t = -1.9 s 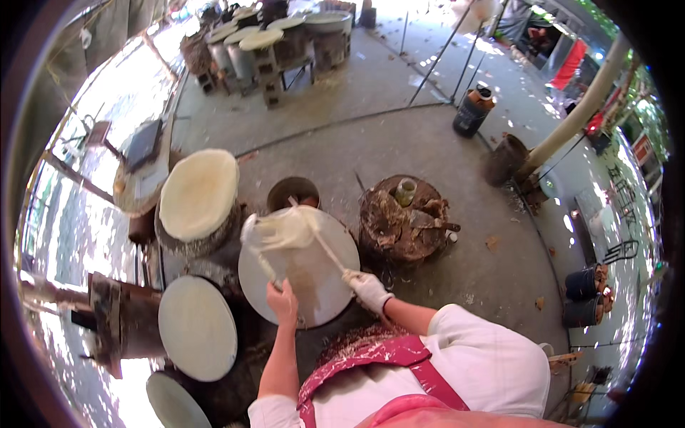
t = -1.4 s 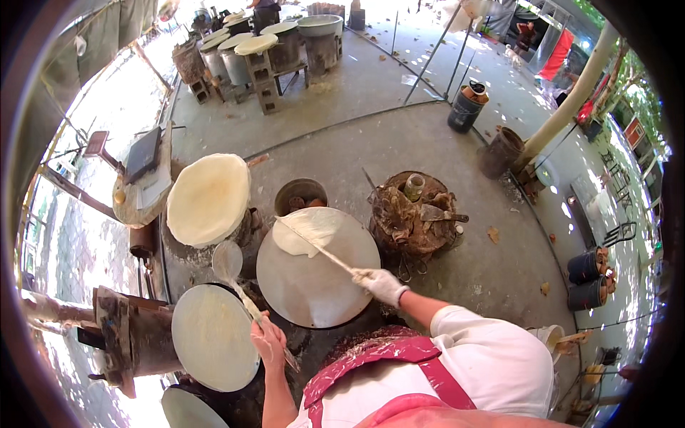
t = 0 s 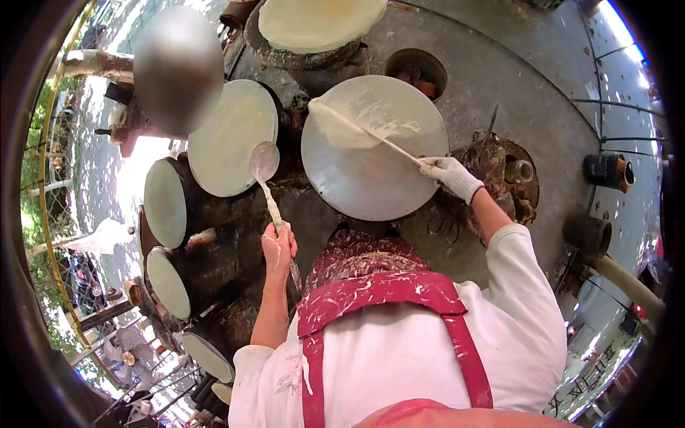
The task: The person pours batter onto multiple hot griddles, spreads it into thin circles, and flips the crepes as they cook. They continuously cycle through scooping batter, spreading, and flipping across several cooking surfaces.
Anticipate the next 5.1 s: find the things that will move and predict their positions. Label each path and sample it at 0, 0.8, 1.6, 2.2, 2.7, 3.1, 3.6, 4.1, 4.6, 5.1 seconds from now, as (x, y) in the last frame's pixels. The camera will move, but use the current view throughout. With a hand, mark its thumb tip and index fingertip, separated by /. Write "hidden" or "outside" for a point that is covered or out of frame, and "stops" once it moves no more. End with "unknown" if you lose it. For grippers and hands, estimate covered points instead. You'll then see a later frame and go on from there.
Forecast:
long-handled metal ladle: (272, 208) (293, 164) (231, 204) (238, 240) (272, 247) (289, 240) (293, 235) (361, 135) (363, 151) (351, 163)
long wooden spreading spatula: (377, 137) (371, 142) (327, 177) (371, 201) (416, 190) (422, 180) (424, 185) (431, 191) (409, 197) (440, 206)
left hand: (285, 223)/(290, 229) (291, 200)/(282, 199) (245, 231)/(248, 233) (251, 257)/(255, 260) (288, 264)/(291, 268) (300, 260)/(302, 265) (304, 258)/(305, 262) (363, 153)/(356, 160) (368, 159)/(366, 167) (324, 170)/(323, 181)
right hand: (426, 170)/(422, 167) (420, 160)/(415, 154) (332, 204)/(333, 209) (372, 227)/(377, 231) (426, 215)/(429, 218) (434, 212)/(441, 202) (431, 210)/(438, 191) (435, 230)/(434, 218) (404, 231)/(402, 223) (415, 233)/(417, 224)

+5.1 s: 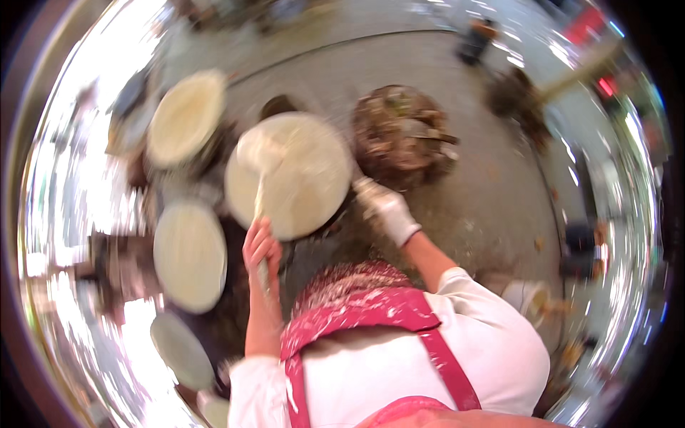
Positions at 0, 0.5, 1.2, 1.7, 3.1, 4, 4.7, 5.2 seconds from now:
long-handled metal ladle: (260, 198) (216, 312) (162, 366) (166, 418) outside (214, 418) (223, 399) outside
long wooden spreading spatula: (351, 169) (322, 199) (165, 348) (173, 348) (181, 366) (183, 366) (179, 353) (206, 375)
left hand: (249, 221)/(252, 227) (217, 324)/(224, 319) (164, 364)/(172, 366) (172, 408)/(172, 410) outside (221, 417)/(225, 420) (236, 408)/(237, 410) outside
right hand: (356, 204)/(353, 199) (350, 219)/(348, 212) (191, 350)/(186, 338) (190, 358)/(192, 349) (182, 353)/(186, 351) (169, 343)/(172, 342) (191, 356)/(197, 354) (216, 381)/(225, 373)

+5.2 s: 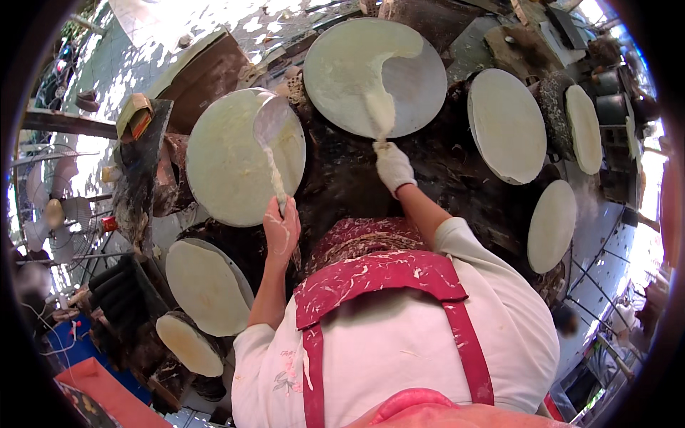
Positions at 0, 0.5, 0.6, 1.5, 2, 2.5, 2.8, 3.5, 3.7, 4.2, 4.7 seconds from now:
long-handled metal ladle: (275, 177) (303, 179) (312, 177) (341, 169) (359, 156) (372, 64) (385, 65) (372, 103) (353, 124) (242, 302) (286, 410)
long wooden spreading spatula: (380, 120) (421, 115) (417, 96) (425, 52) (443, 112) (442, 106) (445, 130) (442, 96) (410, 120) (335, 163) (270, 311)
left hand: (293, 195)/(295, 203) (320, 200)/(323, 207) (330, 197)/(334, 205) (360, 193)/(364, 200) (375, 176)/(376, 184) (378, 77)/(374, 87) (389, 76)/(386, 81) (361, 118)/(376, 123) (343, 144)/(362, 144) (248, 313)/(257, 305) (296, 412)/(298, 402)
right hand: (380, 140)/(385, 150) (427, 133)/(431, 142) (430, 125)/(430, 138) (439, 61)/(446, 60) (455, 131)/(448, 128) (457, 140)/(451, 136) (450, 163)/(445, 158) (446, 131)/(442, 129) (442, 139)/(438, 132) (391, 185)/(384, 165) (257, 274)/(244, 288)

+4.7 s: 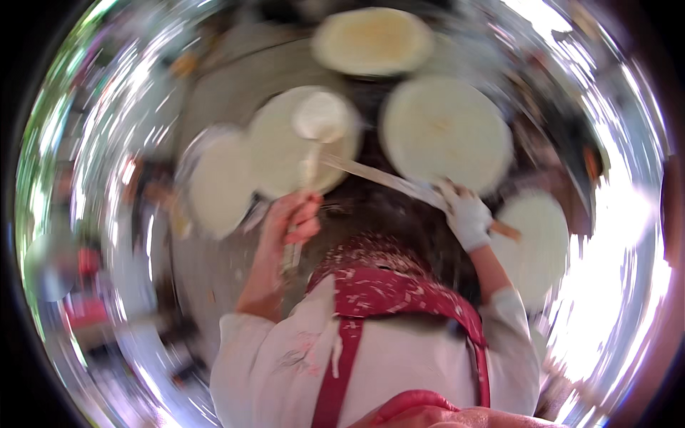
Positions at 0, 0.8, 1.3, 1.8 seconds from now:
long-handled metal ladle: (310, 171) (238, 235) (198, 227) (223, 199)
long wooden spreading spatula: (407, 187) (332, 66) (284, 6) outside
thin round crepe: (444, 134) (459, 86) (367, 20) (331, 7)
left hand: (303, 186)/(320, 198) (243, 242)/(251, 237) (200, 236)/(203, 238) (219, 212)/(226, 206)
right hand: (453, 206)/(447, 183) (484, 77)/(476, 61) outside outside

